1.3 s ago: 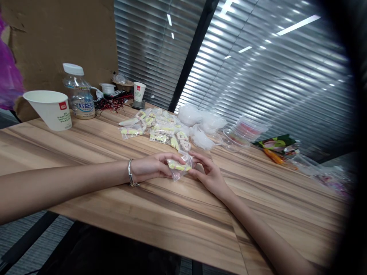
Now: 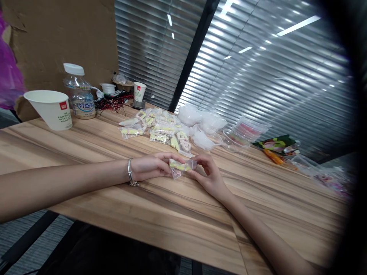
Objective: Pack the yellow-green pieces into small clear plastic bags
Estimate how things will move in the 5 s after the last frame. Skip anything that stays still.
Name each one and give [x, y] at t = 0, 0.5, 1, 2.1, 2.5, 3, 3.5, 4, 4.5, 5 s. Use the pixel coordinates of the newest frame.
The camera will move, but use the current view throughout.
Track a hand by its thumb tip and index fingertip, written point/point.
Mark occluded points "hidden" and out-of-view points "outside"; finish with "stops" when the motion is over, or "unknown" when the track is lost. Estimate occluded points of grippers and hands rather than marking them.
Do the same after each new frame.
small clear plastic bag containing a yellow-green piece: [181, 166] [184, 167] [181, 166] [180, 163] [181, 167] [182, 171] [182, 170] [177, 172] [174, 176] [181, 174]
right hand: [190, 172]/[194, 160] [192, 172]/[195, 175] [192, 173]/[185, 171] [186, 177]/[186, 167] [187, 176]/[185, 164] [193, 175]/[185, 170] [193, 174]/[184, 167] [189, 177]/[182, 172] [188, 176]/[182, 167] [197, 172]/[191, 174]

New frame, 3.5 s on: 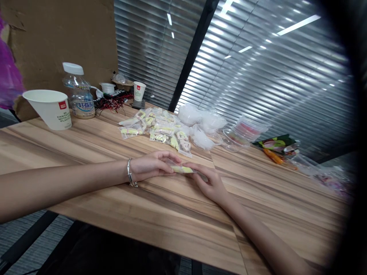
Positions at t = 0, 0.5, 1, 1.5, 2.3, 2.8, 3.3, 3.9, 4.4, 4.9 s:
small clear plastic bag containing a yellow-green piece: [182, 170] [177, 172] [174, 175] [181, 173] [179, 168] [180, 168] [178, 167] [176, 167] [174, 165] [176, 171]
left hand: [176, 173]/[181, 162] [177, 167]/[181, 160] [175, 168]/[180, 161] [177, 167]/[181, 162] [178, 161]/[184, 162] [178, 165]/[182, 161] [178, 160]/[183, 161] [177, 156]/[182, 161] [178, 160]/[181, 157] [178, 167]/[183, 161]
right hand: [193, 174]/[184, 166] [189, 176]/[182, 171] [188, 176]/[182, 166] [197, 172]/[191, 173] [191, 171]/[191, 166] [189, 174]/[189, 169] [187, 176]/[186, 165] [187, 176]/[182, 166] [192, 172]/[180, 168] [194, 175]/[186, 174]

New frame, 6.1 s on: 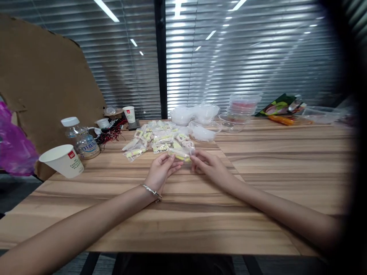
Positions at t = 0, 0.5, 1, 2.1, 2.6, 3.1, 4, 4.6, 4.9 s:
small clear plastic bag containing a yellow-green piece: [181, 156] [169, 150] [169, 154] [169, 149] [169, 148] [171, 146] [172, 148] stops
left hand: [178, 155]/[176, 157] [165, 147]/[163, 148] [166, 153]/[163, 153] [163, 143]/[169, 149] [162, 143]/[169, 150] [165, 148]/[168, 146] [167, 152]/[167, 142] [167, 153]/[168, 145] [168, 154]/[169, 146]
right hand: [193, 157]/[192, 163] [175, 145]/[180, 154] [176, 149]/[177, 154] [179, 146]/[178, 149] [179, 148]/[178, 148] [185, 142]/[180, 146] [180, 150]/[185, 146] [180, 150]/[184, 150] [181, 154]/[186, 151]

